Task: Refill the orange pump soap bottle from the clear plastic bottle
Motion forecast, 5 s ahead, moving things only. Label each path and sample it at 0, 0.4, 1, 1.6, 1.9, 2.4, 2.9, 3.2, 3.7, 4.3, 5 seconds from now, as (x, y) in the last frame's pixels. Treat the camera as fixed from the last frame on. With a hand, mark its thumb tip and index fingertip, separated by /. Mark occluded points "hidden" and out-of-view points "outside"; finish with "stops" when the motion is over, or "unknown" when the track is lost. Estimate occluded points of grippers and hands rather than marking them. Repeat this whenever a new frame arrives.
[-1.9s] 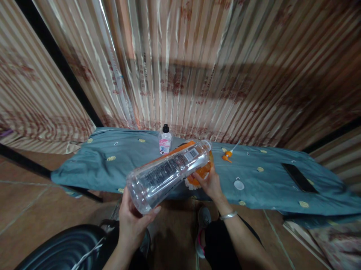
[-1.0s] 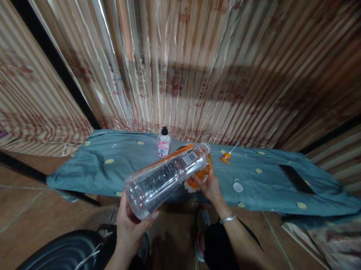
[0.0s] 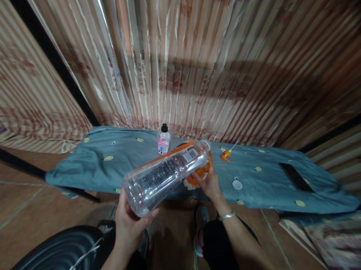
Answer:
left hand: (158, 202)/(138, 180) (158, 202)/(140, 186) (158, 202)/(140, 185) (158, 202)/(140, 187) (159, 202)/(139, 180) (158, 202)/(139, 183) (158, 202)/(141, 185) (158, 201)/(140, 182) (158, 201)/(141, 187) (158, 202)/(140, 184) (158, 201)/(139, 185)

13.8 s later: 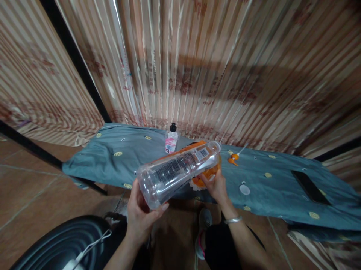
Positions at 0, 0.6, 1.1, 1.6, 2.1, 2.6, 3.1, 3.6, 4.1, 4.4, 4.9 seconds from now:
left hand: (167, 199)/(151, 175) (168, 199)/(150, 182) (166, 199)/(149, 180) (167, 197)/(150, 176) (165, 195)/(149, 171) (163, 192)/(148, 170) (164, 193)/(148, 172) (162, 193)/(146, 172) stops

